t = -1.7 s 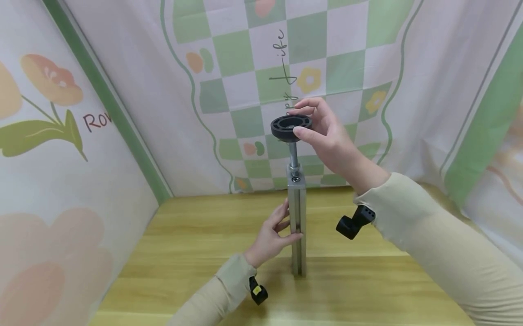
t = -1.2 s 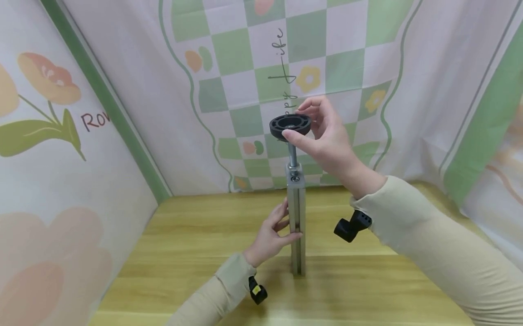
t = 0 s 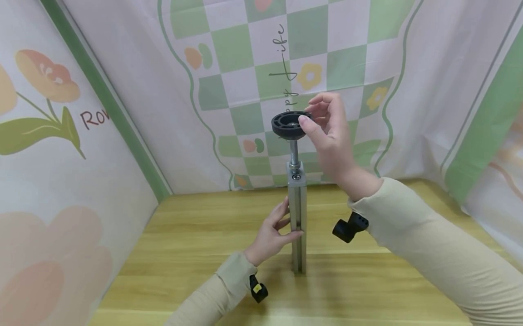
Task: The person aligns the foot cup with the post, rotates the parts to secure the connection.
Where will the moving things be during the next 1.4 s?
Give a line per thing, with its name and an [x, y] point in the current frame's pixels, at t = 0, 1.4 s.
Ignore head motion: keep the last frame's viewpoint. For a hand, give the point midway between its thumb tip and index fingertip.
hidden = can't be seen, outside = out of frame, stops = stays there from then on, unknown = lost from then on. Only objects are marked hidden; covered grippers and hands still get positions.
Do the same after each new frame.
right hand: [315, 112] [303, 108]

